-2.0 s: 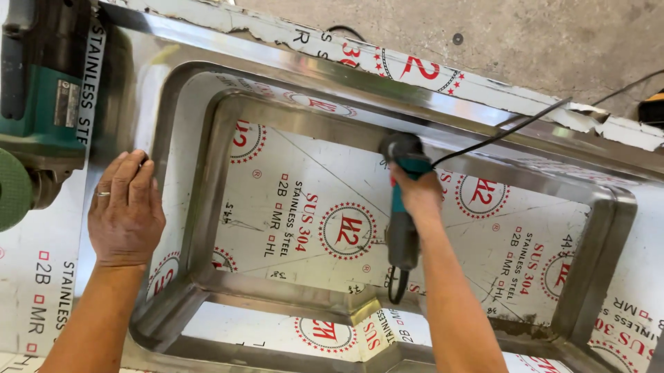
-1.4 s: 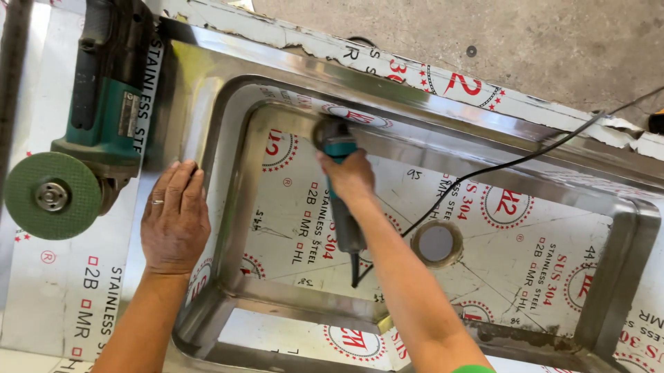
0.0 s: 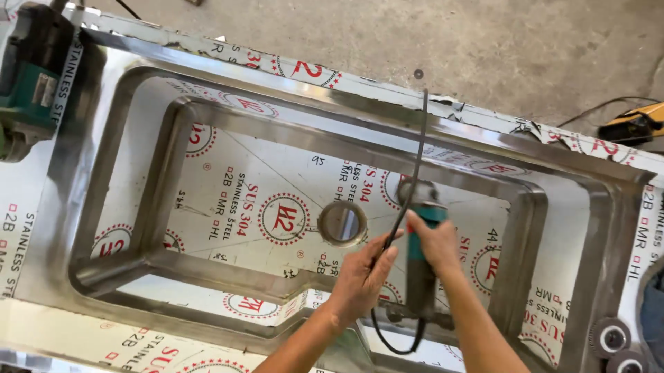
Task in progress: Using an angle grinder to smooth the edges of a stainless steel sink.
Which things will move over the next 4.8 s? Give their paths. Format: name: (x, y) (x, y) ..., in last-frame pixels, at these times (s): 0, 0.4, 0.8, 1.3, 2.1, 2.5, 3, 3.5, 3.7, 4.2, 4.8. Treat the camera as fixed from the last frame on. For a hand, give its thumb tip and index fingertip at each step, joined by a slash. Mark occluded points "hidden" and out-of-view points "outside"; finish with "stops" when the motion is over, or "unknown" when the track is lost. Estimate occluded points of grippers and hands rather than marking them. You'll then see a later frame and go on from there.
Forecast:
small teal and black angle grinder: (421, 249) (328, 186) (318, 181) (391, 199) (444, 214) (493, 227) (497, 229) (512, 237) (502, 233) (433, 218) (320, 187)
black power cord: (407, 203) (378, 186) (383, 180) (367, 188) (374, 196) (391, 202) (385, 198) (396, 205) (391, 207) (360, 208) (297, 183)
left hand: (388, 251)/(396, 234) (331, 224)/(334, 206) (328, 218)/(326, 198) (333, 217)/(335, 205) (373, 239)/(374, 232) (412, 252)/(409, 248) (409, 252)/(408, 248) (424, 256)/(421, 257) (417, 254)/(413, 253) (351, 242)/(351, 235) (217, 220)/(219, 211)
right hand: (409, 216)/(417, 230) (306, 165)/(338, 170) (295, 157)/(326, 163) (375, 170)/(400, 181) (433, 184)/(453, 199) (484, 196)/(497, 212) (488, 198)/(496, 213) (510, 204)/(531, 222) (496, 201)/(515, 214) (423, 186)/(452, 201) (303, 159)/(332, 170)

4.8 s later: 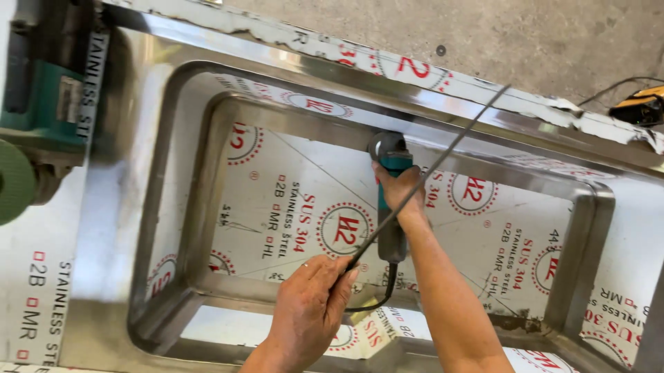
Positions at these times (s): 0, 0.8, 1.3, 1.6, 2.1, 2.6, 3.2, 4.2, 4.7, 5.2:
small teal and black angle grinder: (390, 197) (299, 172) (394, 195) (464, 212) (550, 231) (559, 230) (561, 235) (575, 237) (579, 249) (568, 237)
black power cord: (399, 207) (388, 192) (379, 204) (418, 217) (484, 212) (505, 217) (491, 211) (505, 223) (502, 222) (507, 229)
left hand: (353, 274)/(351, 261) (333, 266)/(328, 251) (337, 269)/(337, 256) (407, 293)/(404, 287) (502, 297)/(495, 295) (522, 292)/(514, 291) (504, 292)/(498, 290) (522, 296)/(515, 293) (516, 294)/(509, 291) (522, 298)/(516, 294)
right hand: (374, 167)/(400, 176) (268, 144)/(307, 145) (375, 165)/(396, 176) (450, 180)/(477, 190) (548, 201)/(565, 216) (570, 200)/(571, 216) (579, 204)/(579, 218) (589, 204)/(588, 218) (600, 218)/(593, 224) (573, 204)/(574, 218)

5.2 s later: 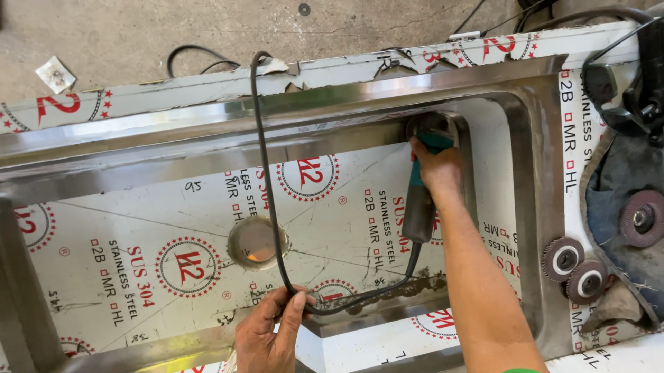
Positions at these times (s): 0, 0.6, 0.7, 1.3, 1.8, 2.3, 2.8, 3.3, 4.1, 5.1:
small teal and black angle grinder: (423, 178) (313, 197) (291, 199) (131, 224) (49, 228) (71, 230) (208, 215) (94, 218) (63, 318) (56, 307)
black power cord: (275, 223) (205, 254) (181, 272) (43, 338) outside outside (23, 336) outside outside outside
left hand: (297, 298)/(303, 291) (191, 343)/(195, 329) (161, 358)/(165, 345) outside outside outside outside outside outside outside
right hand: (411, 142)/(428, 153) (284, 170)/(327, 168) (259, 176)/(302, 169) (81, 218)/(130, 189) (0, 242)/(20, 198) (12, 231)/(53, 199) (163, 194)/(207, 187) (43, 221)/(80, 190) (33, 343)/(49, 296) (21, 331)/(42, 288)

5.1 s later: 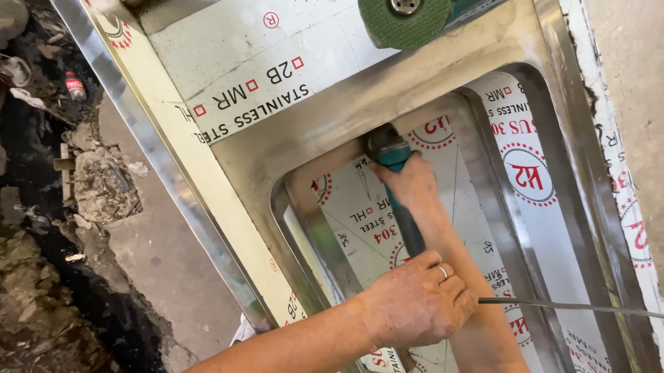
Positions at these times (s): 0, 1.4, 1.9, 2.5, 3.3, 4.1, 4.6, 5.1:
small teal and black angle grinder: (399, 192) (450, 167) (378, 194) (392, 192) (357, 206) (339, 216) (334, 219) (335, 220)
black power cord: (545, 304) (551, 299) (548, 297) (543, 291) (543, 289) (515, 296) stops
left hand: (452, 312)/(456, 301) (453, 304)/(466, 286) (448, 299)/(458, 285) (450, 292)/(457, 279) (452, 297)/(455, 284) (449, 300)/(444, 292) (450, 304)/(445, 299) (451, 305)/(443, 298)
right hand: (371, 167)/(404, 167) (424, 142)/(447, 143) (348, 184)/(381, 172) (361, 174)/(397, 169) (330, 193)/(364, 182) (307, 210)/(338, 191) (303, 218)/(334, 197) (304, 219)/(334, 198)

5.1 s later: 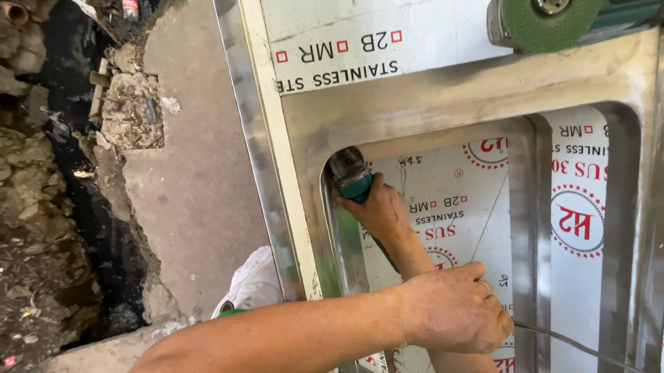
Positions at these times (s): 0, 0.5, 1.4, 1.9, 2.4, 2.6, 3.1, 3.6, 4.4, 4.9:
small teal and black angle grinder: (368, 210) (387, 216) (369, 211) (375, 220) (369, 217) (368, 213) (365, 208) (378, 220) (378, 221) (370, 210)
black power cord: (560, 338) (567, 343) (564, 349) outside (569, 367) (563, 357) (561, 355) outside (580, 366) (570, 350)
left hand: (482, 327)/(474, 318) (472, 329)/(478, 317) (478, 340)/(484, 329) (493, 359)/(491, 351) (500, 372)/(484, 348) (497, 368)/(483, 344) (483, 342)/(478, 332) (496, 362)/(496, 350) (495, 354)/(494, 346) (497, 357)/(485, 338)
right hand: (338, 200)/(373, 188) (361, 210)/(394, 202) (342, 205)/(377, 193) (345, 226)/(389, 210) (341, 222)/(384, 207) (340, 210)/(377, 198) (336, 201)/(373, 192) (347, 228)/(392, 209) (347, 229)/(392, 210) (342, 209)/(379, 195)

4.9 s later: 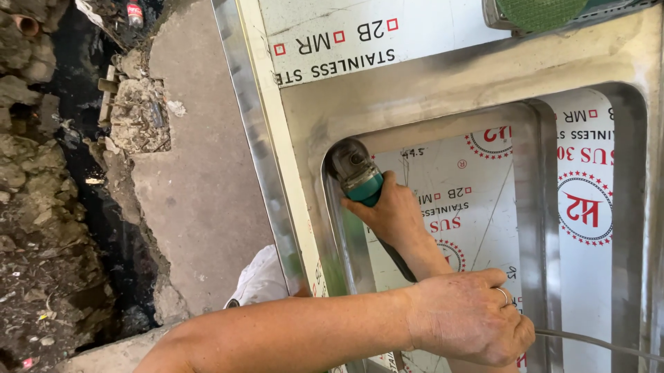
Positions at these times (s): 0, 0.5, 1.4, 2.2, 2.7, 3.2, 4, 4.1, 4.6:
black power cord: (581, 338) (569, 328) (568, 321) (598, 353) (583, 347) (565, 325) (560, 323) stops
left hand: (506, 348)/(492, 329) (496, 350)/(485, 323) (489, 323)/(482, 313) (504, 339)/(496, 332) (509, 352)/(504, 336) (481, 340)/(485, 320) (474, 333)/(479, 318) (483, 338)/(484, 323) (488, 353)/(494, 343)
right hand: (345, 205)/(382, 190) (338, 193)/(374, 180) (339, 194)/(373, 177) (348, 218)/(391, 199) (348, 214)/(388, 197) (346, 195)/(379, 182) (345, 194)/(378, 182) (344, 194)/(377, 181) (339, 192)/(374, 181)

